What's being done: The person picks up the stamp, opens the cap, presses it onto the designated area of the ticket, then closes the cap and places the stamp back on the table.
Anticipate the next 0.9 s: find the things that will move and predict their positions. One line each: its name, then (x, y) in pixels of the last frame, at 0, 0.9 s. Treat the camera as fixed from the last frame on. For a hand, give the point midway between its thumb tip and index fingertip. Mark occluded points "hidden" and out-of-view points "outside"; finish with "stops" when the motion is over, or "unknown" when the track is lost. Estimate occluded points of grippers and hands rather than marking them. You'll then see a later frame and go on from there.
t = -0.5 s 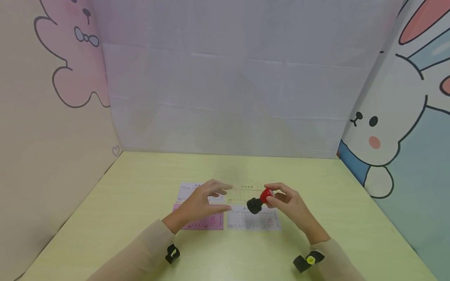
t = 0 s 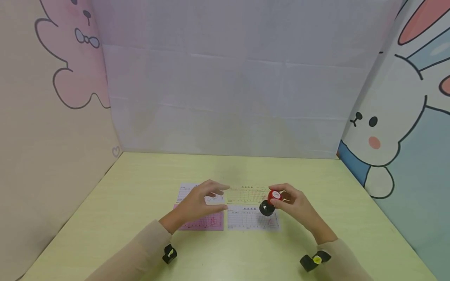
red and black stamp: (271, 202) (289, 207)
left hand: (227, 199) (211, 195)
right hand: (270, 195) (286, 200)

